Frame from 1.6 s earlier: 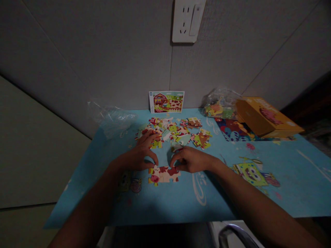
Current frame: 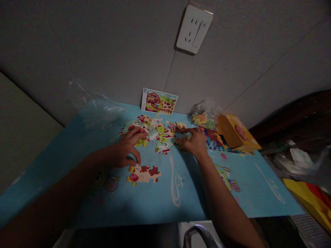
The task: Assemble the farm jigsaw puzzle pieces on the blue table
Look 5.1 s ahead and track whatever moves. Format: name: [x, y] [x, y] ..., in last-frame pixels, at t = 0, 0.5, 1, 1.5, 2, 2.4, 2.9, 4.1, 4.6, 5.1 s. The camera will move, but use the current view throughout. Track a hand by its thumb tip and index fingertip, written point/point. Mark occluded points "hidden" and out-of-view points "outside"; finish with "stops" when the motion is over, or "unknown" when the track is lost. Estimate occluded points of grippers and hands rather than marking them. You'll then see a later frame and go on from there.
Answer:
red and white puzzle piece: hidden hidden [161, 147] [162, 144] [150, 152] [150, 152] [130, 134] [156, 147] [153, 145] [141, 131]
left hand: [136, 163]/[138, 164] [136, 163]/[139, 164] [137, 163]/[140, 164] [144, 156]/[146, 157] [146, 147]/[149, 146] [145, 146]/[150, 143] [136, 132]/[131, 132] [152, 150]/[159, 136] [149, 145]/[149, 142] [136, 129]/[135, 131]
right hand: [182, 138]/[182, 132] [179, 140]/[180, 134] [167, 146]/[166, 136] [169, 139]/[169, 135] [154, 154]/[154, 147] [156, 150]/[155, 147] [170, 140]/[173, 135] [158, 141]/[161, 142] [163, 140]/[160, 141] [163, 154]/[164, 144]

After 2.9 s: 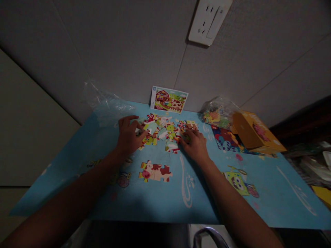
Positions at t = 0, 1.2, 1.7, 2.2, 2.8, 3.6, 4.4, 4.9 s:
red and white puzzle piece: [141, 132] [166, 145] [163, 143] [151, 130] hidden hidden hidden hidden
pale-backed puzzle piece: hidden hidden hidden [170, 146] [163, 141] [149, 130] hidden hidden
left hand: [146, 130]/[142, 130] [162, 149]/[169, 134] [160, 144]/[160, 140] [146, 127]/[146, 129] [159, 146]/[166, 134] [150, 134]/[151, 126] [154, 143]/[159, 139] [158, 148]/[162, 125]
right hand: [180, 138]/[183, 133] [169, 140]/[172, 141] [174, 139]/[171, 139] [174, 153]/[174, 143] [167, 143]/[170, 135] [168, 142]/[170, 140] [171, 144]/[173, 136] [171, 147]/[173, 140]

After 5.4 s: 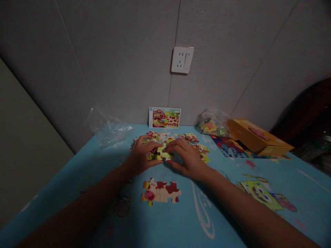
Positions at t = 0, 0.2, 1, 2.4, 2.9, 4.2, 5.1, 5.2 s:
joined cow puzzle section: [161, 192] [161, 192] [161, 192] [161, 192] [161, 192] [163, 191] [173, 190] [173, 191]
yellow-green puzzle piece: [165, 153] [164, 153] [164, 154] [163, 155] [163, 156] [167, 166] [164, 170] [165, 170]
left hand: [161, 161]/[162, 147] [162, 161]/[161, 147] [162, 162]/[161, 149] [162, 164]/[158, 152] [162, 167]/[159, 154] [141, 197]/[146, 183] [156, 176]/[150, 177] [155, 177]/[156, 177]
right hand: [169, 161]/[166, 154] [169, 160]/[165, 152] [169, 161]/[164, 151] [169, 162]/[166, 150] [169, 163]/[167, 160] [169, 160]/[168, 158] [165, 168]/[160, 165] [165, 168]/[161, 165]

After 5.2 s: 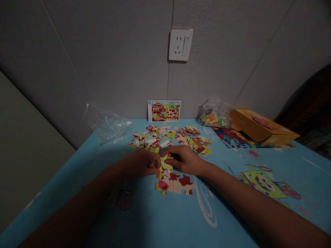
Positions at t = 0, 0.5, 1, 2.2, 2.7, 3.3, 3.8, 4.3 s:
left hand: [157, 170]/[157, 170] [159, 174]/[160, 177] [159, 174]/[161, 177] [159, 172]/[161, 174] [160, 171]/[162, 175] [159, 172]/[161, 175] [159, 172]/[160, 175] [166, 199]/[177, 171]
right hand: [166, 161]/[161, 159] [166, 162]/[161, 159] [166, 163]/[164, 160] [174, 172]/[171, 176] [175, 174]/[166, 175] [180, 179]/[175, 184] [180, 177]/[175, 181] [181, 162]/[180, 163]

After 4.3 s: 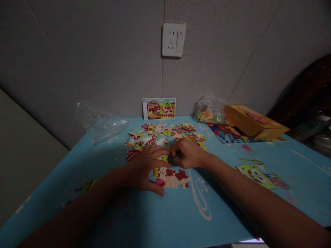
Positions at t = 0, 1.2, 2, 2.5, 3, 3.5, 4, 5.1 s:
joined cow puzzle section: [171, 178] [167, 184] [165, 189] stops
yellow-green puzzle piece: [164, 159] [157, 170] stops
left hand: [162, 196]/[173, 168] [163, 194]/[167, 172] [157, 155]/[159, 154] [141, 143]/[140, 134] [132, 133]/[133, 128] [126, 136]/[132, 135] [133, 138]/[139, 137] [158, 156]/[162, 143]
right hand: [176, 160]/[175, 160] [176, 177]/[179, 177] [168, 171]/[175, 172] [187, 136]/[185, 132] [181, 137]/[182, 133] [190, 135]/[188, 132] [177, 139]/[180, 134] [158, 153]/[155, 148]

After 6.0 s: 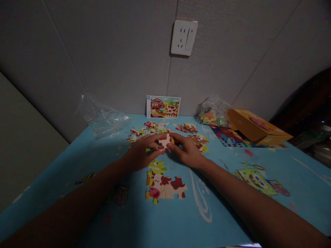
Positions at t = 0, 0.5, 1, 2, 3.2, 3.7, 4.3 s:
pink and brown puzzle piece: [165, 143] [166, 145] [165, 145] [149, 131] hidden hidden hidden
left hand: [162, 150]/[162, 153] [163, 152]/[163, 153] [162, 152]/[163, 153] [147, 136]/[148, 127] [152, 152]/[167, 141] [139, 142]/[149, 131] [140, 147]/[154, 130]
right hand: [167, 145]/[163, 134] [170, 142]/[162, 139] [169, 143]/[163, 142] [178, 137]/[173, 136] [163, 155]/[166, 126] [186, 133]/[191, 128] [184, 133]/[187, 134]

